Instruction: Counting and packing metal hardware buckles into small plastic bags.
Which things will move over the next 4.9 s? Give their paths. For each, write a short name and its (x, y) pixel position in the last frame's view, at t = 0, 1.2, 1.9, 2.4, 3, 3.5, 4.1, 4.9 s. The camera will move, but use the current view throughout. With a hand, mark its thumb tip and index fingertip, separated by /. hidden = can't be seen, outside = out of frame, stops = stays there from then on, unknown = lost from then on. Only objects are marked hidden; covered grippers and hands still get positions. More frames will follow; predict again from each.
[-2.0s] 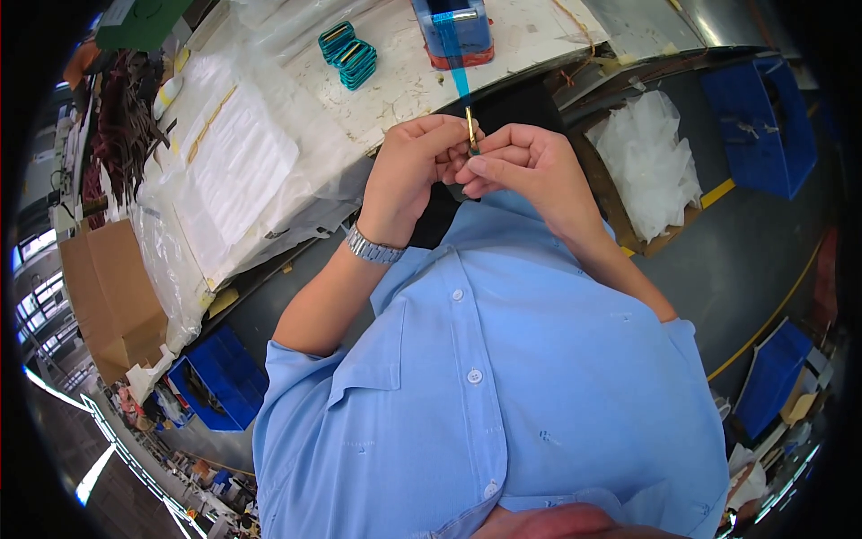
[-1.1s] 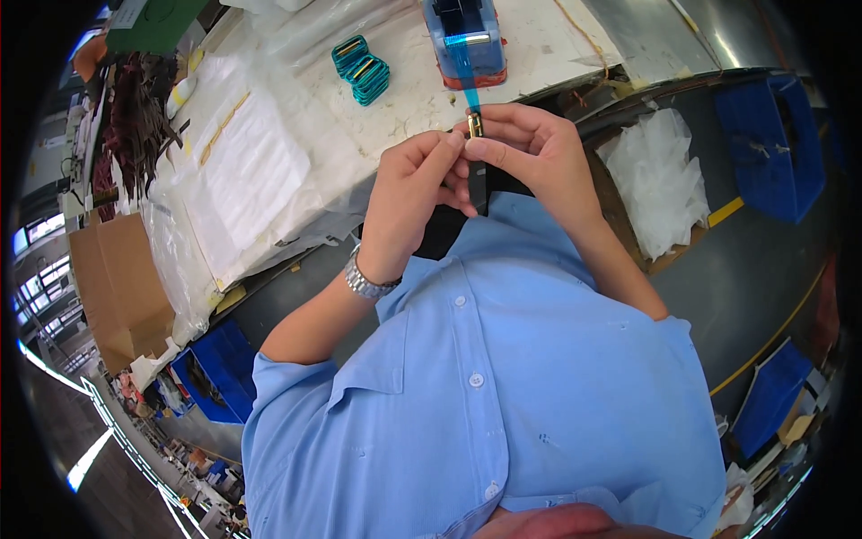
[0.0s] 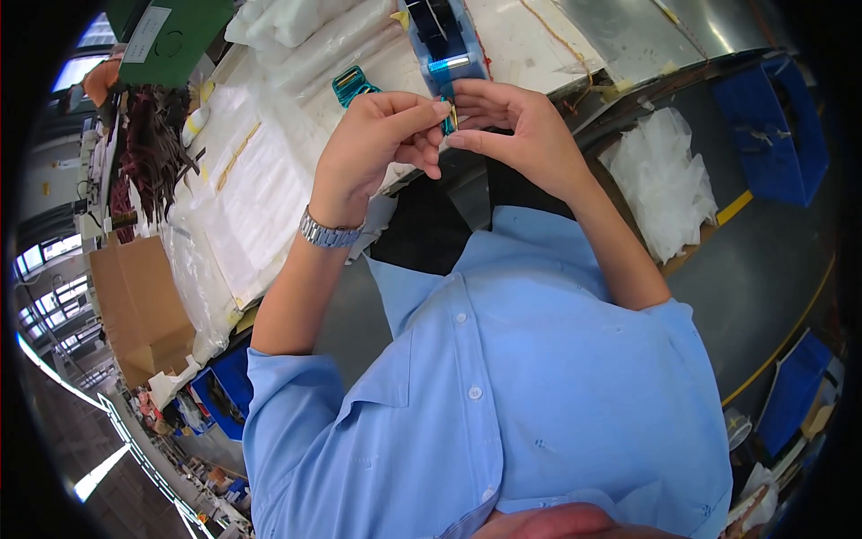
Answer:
gold metal slide buckle: (450, 117) (472, 127) (450, 187) (458, 204) (357, 95) (370, 87) (367, 97) (367, 97)
strip of blue tape: hidden hidden hidden hidden hidden hidden (431, 66) (461, 147)
left hand: (445, 102)/(439, 130) (470, 159)/(469, 128) (441, 200)/(442, 169) (449, 215)/(448, 183) (365, 109)/(349, 91) (367, 108)/(351, 94) (348, 105)/(340, 82) (383, 51)/(433, 3)
right hand: (458, 137)/(449, 88) (477, 139)/(468, 130) (460, 172)/(444, 179) (464, 184)/(462, 192) (469, 189)/(455, 180) (511, 53)/(495, 48) (439, 67)/(451, 63) (486, 204)/(486, 213)

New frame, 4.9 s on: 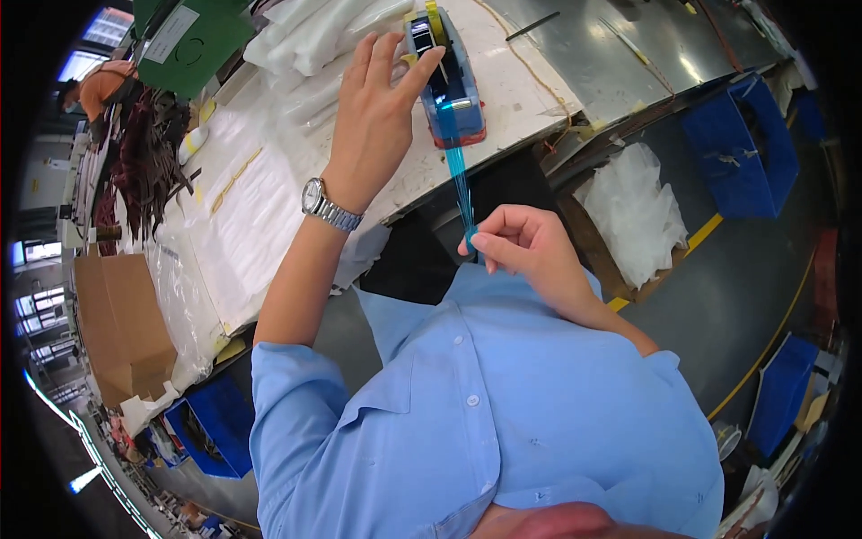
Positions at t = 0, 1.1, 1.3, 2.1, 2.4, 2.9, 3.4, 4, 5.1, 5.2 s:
gold metal slide buckle: hidden hidden hidden (228, 147) (425, 237) (465, 234) (466, 229) (472, 226) (476, 219) (474, 218)
left hand: (392, 90)/(441, 51) (251, 162)/(254, 153) (251, 147)/(255, 134) (226, 153)/(226, 154) (409, 240)/(414, 242) (464, 241)/(465, 245) (463, 233)/(464, 241) (475, 234)/(472, 241) (470, 215)/(478, 227) (469, 214)/(476, 229)

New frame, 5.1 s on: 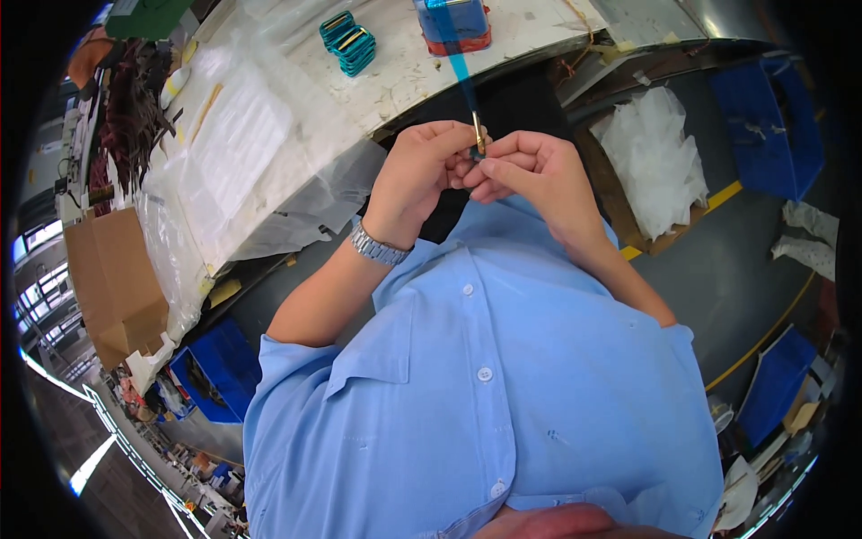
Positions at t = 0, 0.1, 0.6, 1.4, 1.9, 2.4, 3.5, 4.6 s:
gold metal slide buckle: (478, 135) (476, 133) (466, 122) (465, 105) (457, 90) (450, 84) (451, 63) (458, 92)
strip of blue tape: (463, 78) (463, 77) (457, 69) (455, 64) (450, 55) (444, 45) (445, 35) hidden
left hand: (472, 130)/(480, 145) (470, 129)/(478, 146) (461, 119)/(470, 129) (460, 124)/(461, 116) (458, 82)/(458, 104) (443, 73)/(436, 99) (448, 74)/(447, 68) (446, 100)/(459, 105)
right hand: (490, 159)/(483, 160) (486, 158)/(483, 160) (471, 140)/(472, 96) (470, 117)/(464, 104) (473, 117)/(463, 107) (454, 108)/(444, 63) (460, 57)/(449, 61) (469, 123)/(461, 75)

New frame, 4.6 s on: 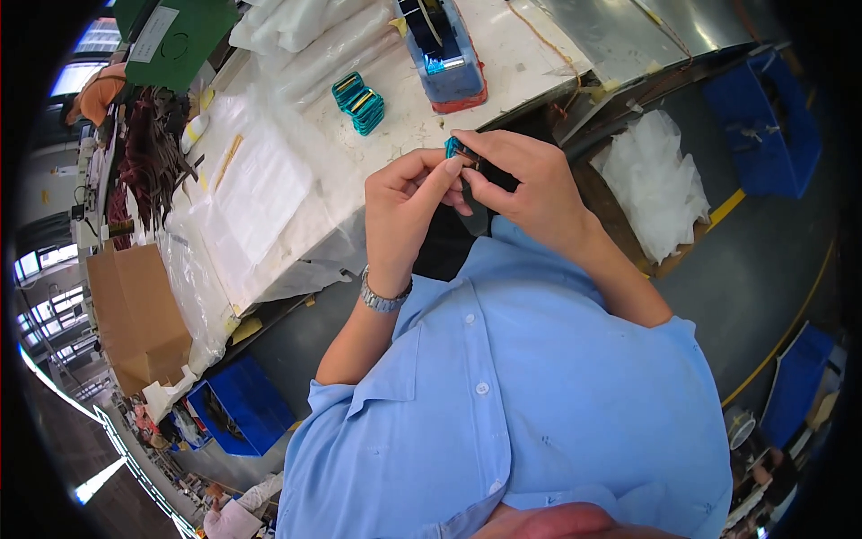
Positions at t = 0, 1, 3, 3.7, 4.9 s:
gold metal slide buckle: (459, 151) (463, 196) hidden (360, 147) (360, 147)
strip of blue tape: hidden hidden (435, 52) (464, 123) (468, 129)
left hand: (449, 159)/(462, 161) (436, 208)/(437, 177) (393, 37)/(414, 4) (367, 33)/outside (216, 142)/(214, 140)
right hand: (472, 178)/(462, 134) (467, 215)/(450, 189) (429, 55)/(444, 60) (487, 170)/(481, 174) (487, 177)/(483, 177)

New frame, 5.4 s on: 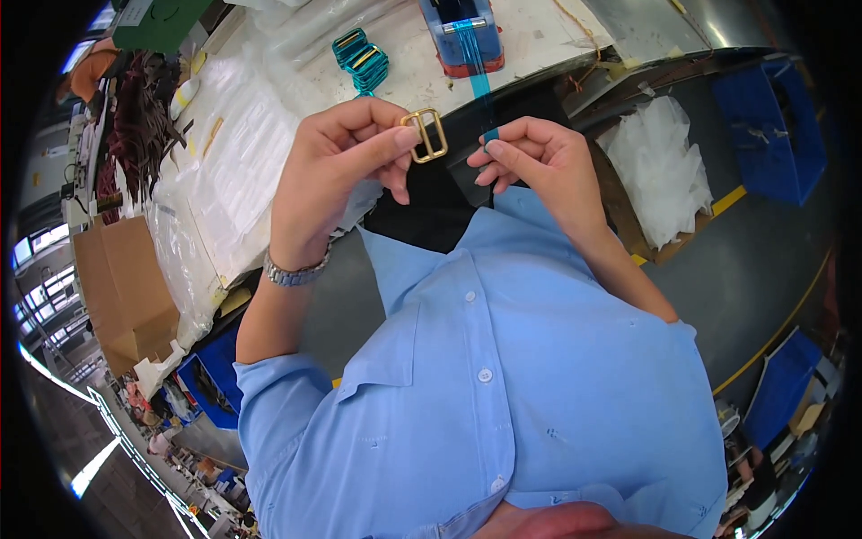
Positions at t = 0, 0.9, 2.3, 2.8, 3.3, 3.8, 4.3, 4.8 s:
gold metal slide buckle: (424, 136) (479, 135) (483, 118) (478, 103) (478, 98) (468, 75) (467, 73) (464, 87)
strip of blue tape: (481, 88) (477, 85) (475, 77) (472, 70) (475, 67) (464, 50) stops
left hand: (400, 125)/(407, 130) (479, 118)/(475, 132) (472, 113)/(484, 127) (466, 108)/(475, 112) (468, 119)/(471, 103) (470, 68)/(473, 84) (466, 62)/(463, 89) (461, 67)/(448, 94)
right hand: (495, 144)/(485, 145) (492, 153)/(477, 147) (489, 141)/(486, 147) (481, 121)/(473, 86) (481, 112)/(469, 91) (482, 93)/(468, 82) (470, 87)/(451, 80) (467, 95)/(457, 81)

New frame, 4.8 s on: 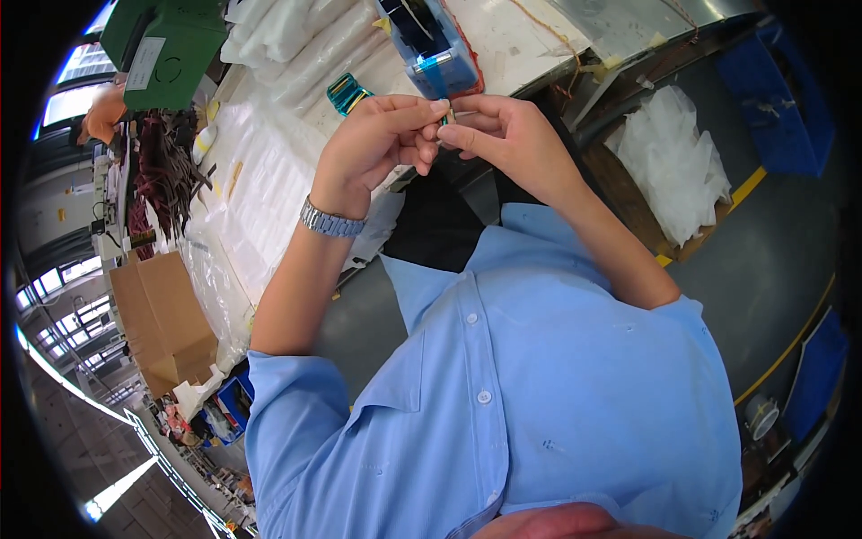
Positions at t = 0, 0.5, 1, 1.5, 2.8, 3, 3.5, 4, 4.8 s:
gold metal slide buckle: (446, 119) (442, 106) (441, 105) (461, 139) (435, 201) (440, 205) (447, 217) (360, 145) (363, 141)
left hand: (439, 100)/(431, 127) (429, 92)/(426, 117) (444, 124)/(442, 111) (458, 151)/(467, 150) (429, 214)/(429, 184) (432, 214)/(430, 187) (444, 226)/(440, 198) (370, 150)/(348, 139) (373, 141)/(361, 125)
right hand: (448, 127)/(441, 112) (443, 128)/(434, 97) (440, 105)/(436, 89) (473, 155)/(464, 139) (447, 181)/(445, 199) (448, 180)/(447, 199) (452, 193)/(444, 209) (455, 170)/(441, 166) (438, 48)/(455, 41)

